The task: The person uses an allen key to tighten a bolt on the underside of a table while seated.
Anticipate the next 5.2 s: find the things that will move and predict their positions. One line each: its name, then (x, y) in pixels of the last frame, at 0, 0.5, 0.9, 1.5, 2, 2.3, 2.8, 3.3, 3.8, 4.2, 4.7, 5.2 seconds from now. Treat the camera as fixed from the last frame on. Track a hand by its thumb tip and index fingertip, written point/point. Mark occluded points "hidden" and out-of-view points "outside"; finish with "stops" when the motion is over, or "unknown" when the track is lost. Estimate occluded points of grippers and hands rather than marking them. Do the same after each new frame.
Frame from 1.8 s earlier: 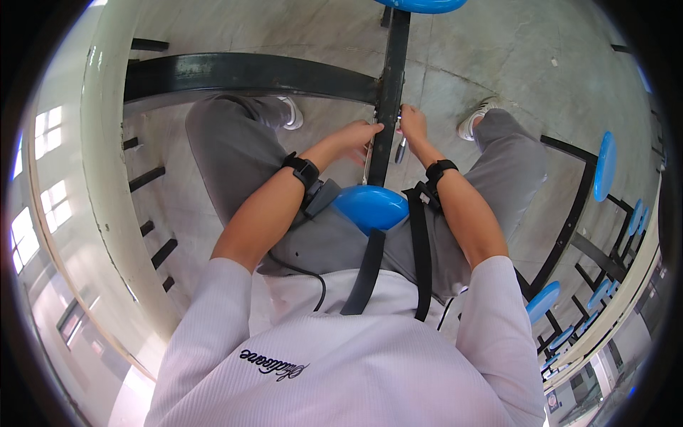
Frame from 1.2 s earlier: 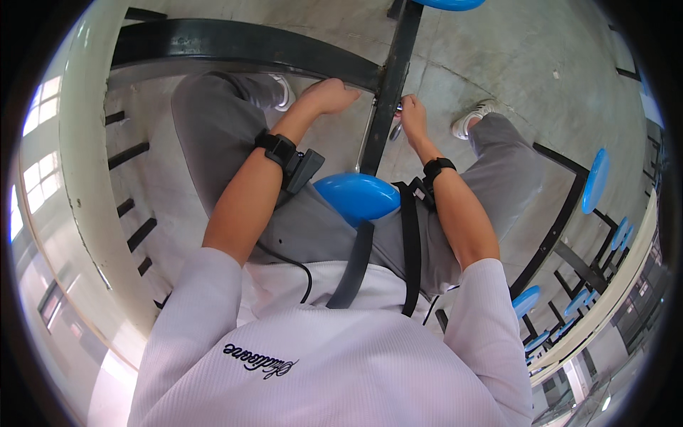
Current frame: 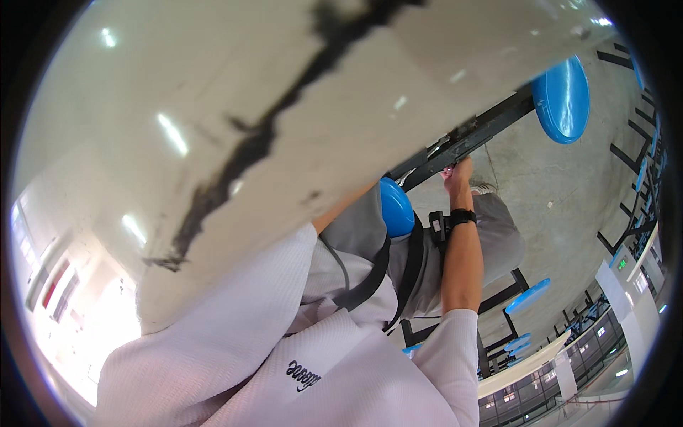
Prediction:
ratchet socket wrench with black handle: (448, 171) (451, 173) (454, 175) (451, 168) (448, 162) (448, 161) (444, 157) (443, 159) (433, 166) (428, 181) (435, 181) (442, 179)
left hand: (435, 124)/(432, 124) (442, 128)/(437, 127) (445, 127)/(440, 126) (439, 127)/(435, 125) (436, 124)/(432, 122) (430, 122)/(427, 119) (424, 118)/(415, 114) (426, 121)/(416, 118) (426, 121)/(425, 120) (433, 127)/(428, 124) (431, 123)/(426, 120) (449, 134)/(449, 131)
right hand: (461, 151)/(458, 159) (466, 155)/(458, 155) (461, 152)/(455, 158) (466, 147)/(457, 150) (469, 158)/(456, 154) (467, 161)/(448, 150) (464, 155)/(442, 153) (466, 155)/(445, 155) (466, 153)/(444, 158) (465, 156)/(442, 165) (438, 169)/(426, 176) (434, 171)/(425, 180)

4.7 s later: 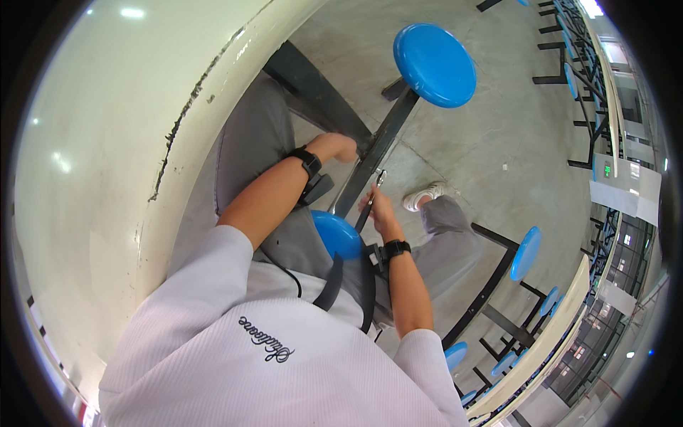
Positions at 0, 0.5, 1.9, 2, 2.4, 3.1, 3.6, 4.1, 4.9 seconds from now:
ratchet socket wrench with black handle: (371, 201) (374, 196) (377, 194) (379, 190) (393, 176) (394, 159) (388, 159) (381, 167) (387, 160)
left hand: (343, 157)/(340, 157) (355, 157)/(358, 155) (353, 151)/(359, 147) (353, 152)/(358, 149) (361, 157)/(367, 152) (361, 160)/(364, 154) (361, 163)/(363, 156) (358, 165)/(361, 157) (361, 160)/(361, 153)
right hand: (367, 190)/(363, 201) (363, 193)/(361, 205) (371, 198)/(374, 207) (377, 191)/(379, 202) (399, 161)/(395, 171) (416, 124)/(409, 132) (416, 124)/(409, 131) (399, 126)/(394, 134) (413, 122)/(403, 131)

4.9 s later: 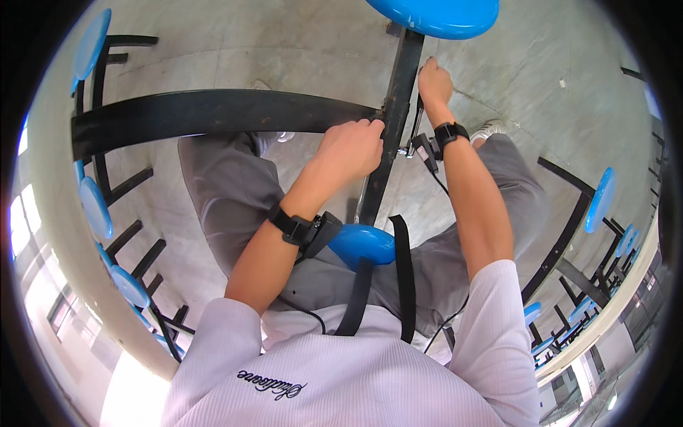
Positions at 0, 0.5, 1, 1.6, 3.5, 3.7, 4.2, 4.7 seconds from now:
ratchet socket wrench with black handle: (417, 117) (424, 135) (420, 161) (411, 151) (413, 127) (414, 126) (406, 130) (414, 119)
left hand: (376, 143)/(375, 131) (379, 133)/(376, 120) (380, 127)/(375, 117) (384, 129)/(378, 120) (378, 139)/(373, 126) stops
right hand: (433, 62)/(426, 75) (443, 106)/(438, 123) (434, 144)/(429, 158) (424, 110)/(418, 137) (444, 61)/(431, 71) (442, 62)/(430, 70) (427, 62)/(421, 73) (425, 69)/(420, 78)

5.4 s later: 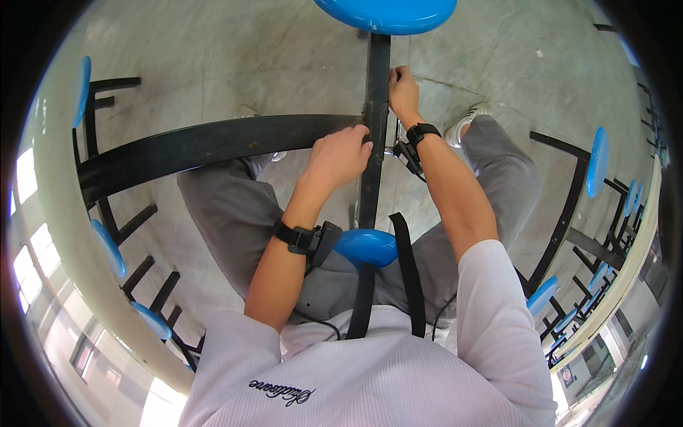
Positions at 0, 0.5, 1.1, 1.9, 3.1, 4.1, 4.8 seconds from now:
ratchet socket wrench with black handle: (397, 123) (396, 131) (399, 139) (394, 123) (393, 135) (396, 143) (399, 155)
left hand: (368, 146)/(363, 134) (368, 151)/(365, 139) (358, 144)/(354, 128) (349, 145)/(351, 129) (345, 149)/(349, 131) (353, 157)/(355, 140) (354, 170)/(356, 149)
right hand: (394, 73)/(394, 74) (394, 74)/(395, 81) (391, 88)/(392, 96) (399, 102)/(396, 90) (382, 115)/(388, 117) (383, 98)/(386, 110) (387, 114)/(385, 121)

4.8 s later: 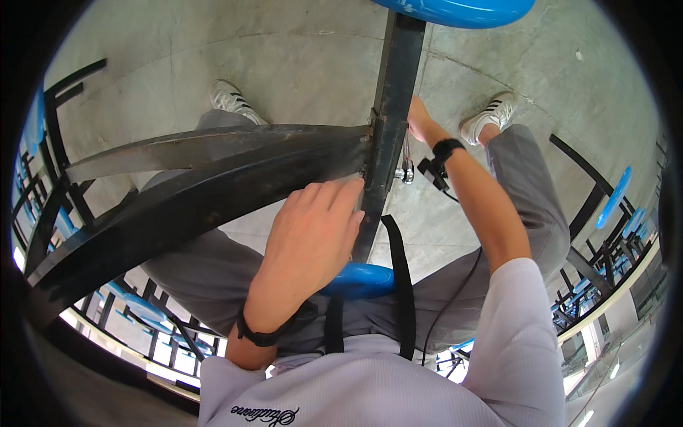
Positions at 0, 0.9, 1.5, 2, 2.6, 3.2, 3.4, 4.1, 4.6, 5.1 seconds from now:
ratchet socket wrench with black handle: (407, 147) (395, 145) (396, 143) (395, 146) (383, 145) (375, 152) (375, 159) (377, 164) (384, 160) (387, 152)
left hand: (355, 214)/(358, 183) (347, 200)/(353, 171) (348, 193)/(350, 163) (345, 191)/(347, 162) (344, 181)/(348, 159) (331, 188)/(335, 159) (330, 188)/(336, 156) (320, 153)/(327, 123) (314, 140)/(319, 108) (330, 135)/(331, 110)
right hand: (397, 95)/(393, 104) (390, 110)/(391, 118) (391, 114)/(388, 120) (387, 122)/(388, 133) (374, 124)/(384, 132) (371, 125)/(375, 135) (377, 129)/(376, 138) (371, 160)/(369, 169) (373, 161)/(372, 175) (379, 149)/(380, 145)

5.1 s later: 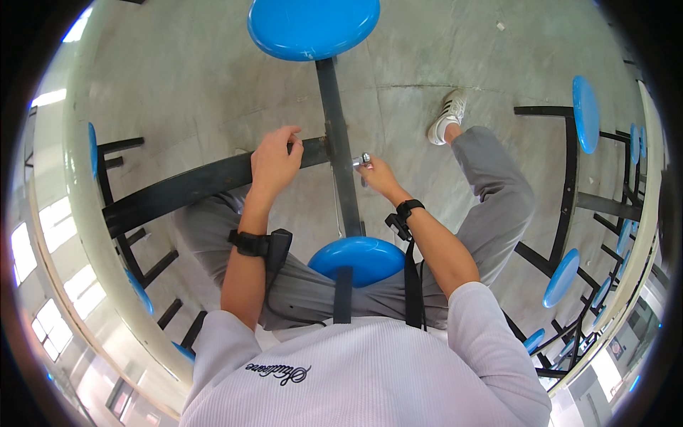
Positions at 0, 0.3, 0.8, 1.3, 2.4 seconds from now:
ratchet socket wrench with black handle: (365, 171) (386, 160) (421, 157) (423, 156) (410, 197)
left hand: (298, 144)/(297, 132) (302, 145)/(300, 134) (324, 187)/(319, 188) (338, 190)/(335, 201) (348, 201)/(340, 204)
right hand: (357, 169)/(359, 168) (383, 147)/(385, 151) (425, 129)/(419, 138) (432, 138)/(433, 151) (397, 176)/(401, 180)

